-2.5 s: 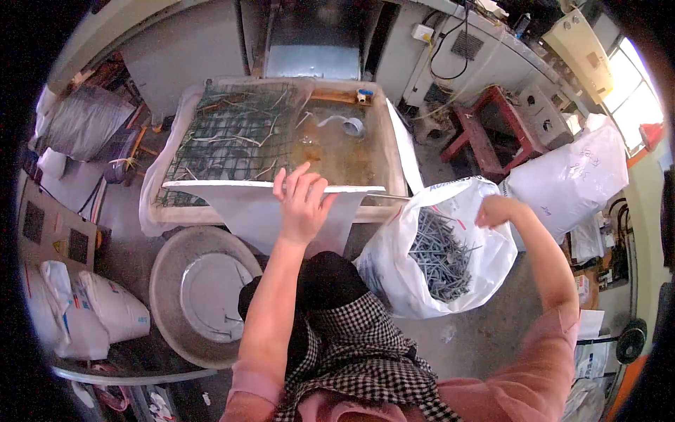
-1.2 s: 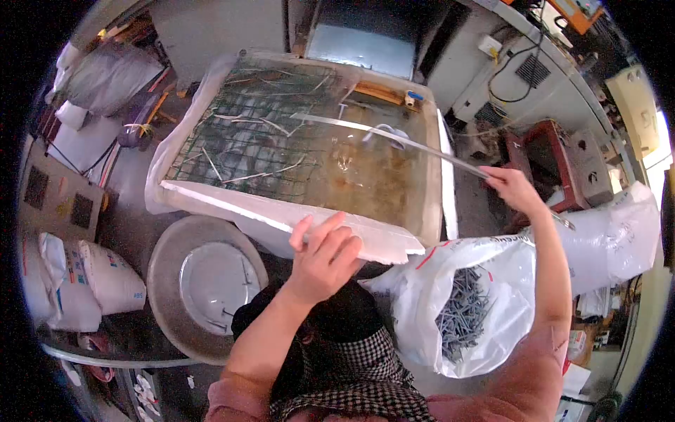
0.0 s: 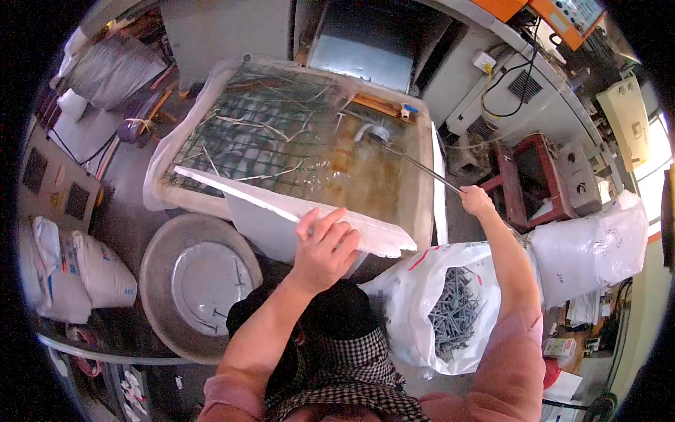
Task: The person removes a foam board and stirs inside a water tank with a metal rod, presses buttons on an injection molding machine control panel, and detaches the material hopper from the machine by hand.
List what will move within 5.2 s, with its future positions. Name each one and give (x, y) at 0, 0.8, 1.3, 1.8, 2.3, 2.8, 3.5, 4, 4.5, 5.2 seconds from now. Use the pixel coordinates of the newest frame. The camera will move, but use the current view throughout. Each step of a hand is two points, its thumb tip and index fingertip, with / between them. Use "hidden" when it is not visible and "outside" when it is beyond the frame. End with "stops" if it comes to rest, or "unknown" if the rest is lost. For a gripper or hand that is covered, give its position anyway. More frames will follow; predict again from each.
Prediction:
white foam board: (290, 218) (289, 215) (288, 210) (286, 211) (280, 207) (281, 202) (282, 207) (286, 205) (287, 205) (284, 213)
long metal rod: (435, 175) (433, 163) (412, 163) (423, 155) (395, 154) (373, 157) (388, 161) (371, 163) (417, 156) (417, 129)
curved grey plastic part: (373, 132) (356, 121) (344, 118) (339, 116) (328, 118) hidden hidden hidden hidden hidden
right hand: (463, 194)/(462, 191) (463, 184)/(463, 180) (433, 173)/(431, 168) (456, 179)/(456, 172) (423, 174)/(423, 170) (393, 170)/(392, 166) (427, 183)/(425, 178) (390, 175)/(389, 170) (460, 177)/(458, 170) (444, 142)/(446, 144)

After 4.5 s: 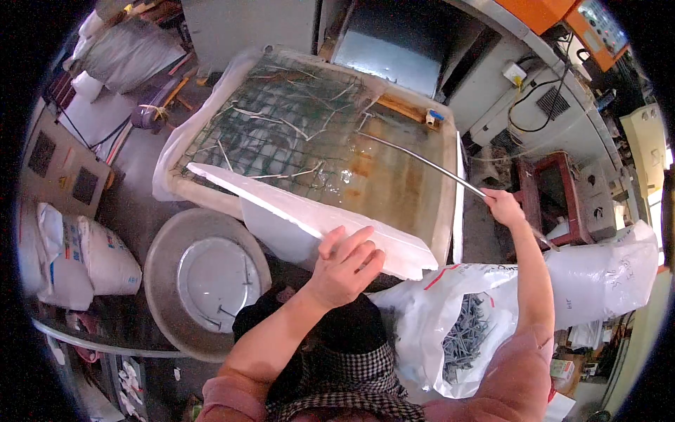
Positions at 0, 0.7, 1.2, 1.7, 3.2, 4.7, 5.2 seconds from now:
white foam board: (307, 223) (303, 230) (302, 232) (305, 229) (304, 230) (305, 236) (305, 238)
long metal rod: (448, 175) (450, 145) (477, 146) (492, 152) (482, 137) (501, 173) (532, 197)
left hand: (376, 264)/(378, 259) (373, 268)/(378, 259) (374, 273)/(379, 262) (376, 272)/(381, 260) (375, 273)/(380, 261) stops
right hand: (487, 198)/(485, 190) (474, 160)/(476, 161) (508, 164)/(508, 165) (506, 144)/(507, 145) (499, 136)/(501, 136) (522, 165)/(521, 159) (564, 212)/(563, 207)

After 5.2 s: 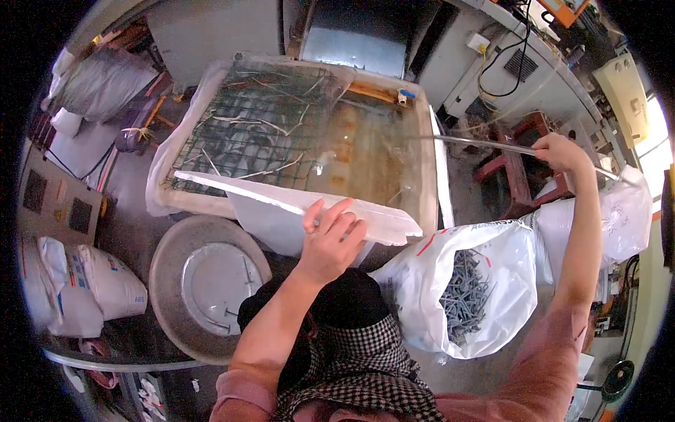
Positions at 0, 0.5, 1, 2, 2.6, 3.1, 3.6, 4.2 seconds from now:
white foam board: (290, 212) (302, 206) (304, 203) (294, 205) (301, 209) (307, 233) (270, 210) (286, 213)
long metal rod: (501, 147) (383, 165) (358, 183) (358, 183) (358, 183) (358, 183) (356, 182) (413, 152)
grey T-shaped plastic sprue: (397, 194) (397, 194) (397, 194) (383, 192) (457, 164) hidden hidden hidden
left hand: (360, 242)/(362, 228) (359, 237)/(358, 231) (349, 237)/(351, 239) (352, 238)/(358, 240) (356, 241)/(358, 231) (363, 256)/(365, 246) (346, 244)/(350, 242) (356, 246)/(356, 240)
right hand: (537, 157)/(537, 154) (429, 182)/(429, 179) (411, 194)/(409, 192) (397, 193)/(394, 192) (485, 174)/(483, 169) (485, 212)/(481, 198) (416, 216)/(420, 213) (474, 179)/(473, 171)

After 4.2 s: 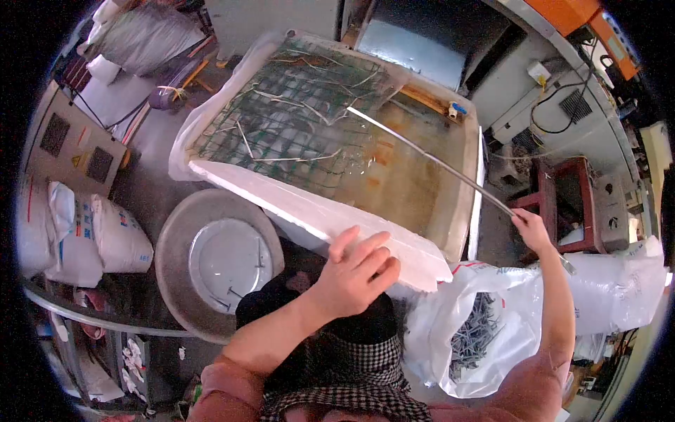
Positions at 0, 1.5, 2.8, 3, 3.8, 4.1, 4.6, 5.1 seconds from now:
white foam board: (320, 223) (333, 212) stops
long metal rod: (459, 175) (430, 184) (433, 182) (432, 180) (425, 198) (418, 199) (423, 194) (419, 170)
right hand: (514, 219)/(514, 210) (458, 197)/(456, 192) (460, 196)/(459, 189) (458, 192)/(456, 187) (447, 207)/(445, 201) (436, 209)/(435, 202) (441, 207)/(440, 201) (439, 187)/(439, 178)

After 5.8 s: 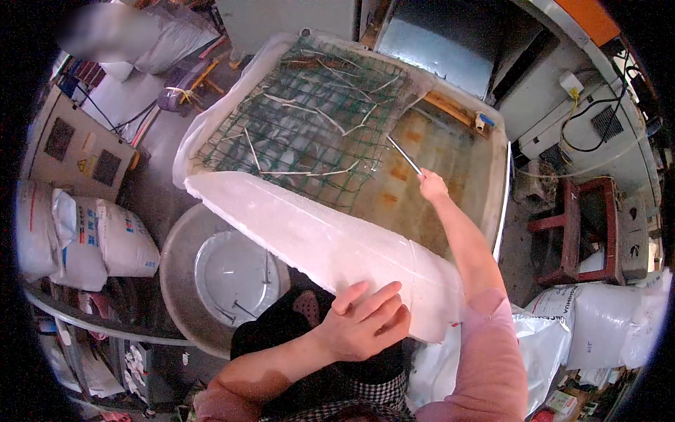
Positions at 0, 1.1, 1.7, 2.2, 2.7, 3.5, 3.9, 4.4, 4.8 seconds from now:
white foam board: (327, 248) (331, 252) (322, 255) (324, 250) (325, 249) (320, 255) (336, 252) (343, 241) (343, 241)
long metal rod: (411, 162) (419, 163) (470, 223) (445, 220) (438, 217) (511, 238) (552, 246) (555, 233) (510, 142)
left hand: (393, 317)/(401, 319) (399, 322)/(405, 319) (397, 346)/(402, 339) (397, 340)/(404, 331) (401, 338)/(405, 331) (412, 345)/(423, 339) (425, 375)/(433, 374) (324, 400)/(331, 385) (317, 367)/(321, 349)
right hand: (422, 176)/(423, 170) (425, 176)/(422, 169) (507, 247)/(504, 241) (468, 235)/(465, 226) (459, 235)/(457, 224) (540, 233)/(539, 229) (530, 258)/(533, 259) (527, 250)/(529, 253) (495, 167)/(501, 171)

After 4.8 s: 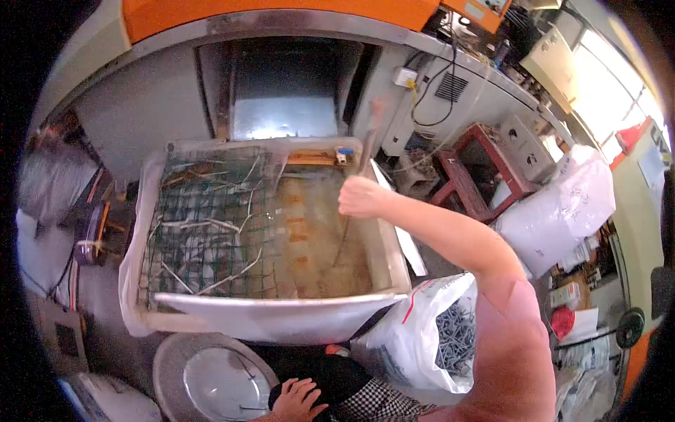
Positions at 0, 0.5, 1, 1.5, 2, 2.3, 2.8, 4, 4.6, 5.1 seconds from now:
long metal rod: (358, 185) (453, 235) (467, 346) (591, 325) (577, 271) (571, 286) (546, 261) (470, 223) (458, 206) (431, 173)
curved grey plastic part: hidden hidden hidden hidden (339, 211) (339, 211) (339, 211) (339, 211) (339, 211) (307, 202)
left hand: (327, 406)/(320, 394) outside/(332, 414) outside (578, 372)/(568, 390) (569, 313)/(570, 318) (568, 311)/(567, 314) (551, 296)/(553, 298) (505, 261)/(503, 266) (502, 244)/(495, 247) (473, 186)/(462, 191)
right hand: (355, 209)/(361, 209) (457, 243)/(455, 241) (456, 394)/(435, 384) (603, 358)/(597, 335) outside outside (581, 339)/(578, 336) (557, 199)/(550, 196) (530, 169)/(522, 167) (490, 121)/(483, 123)

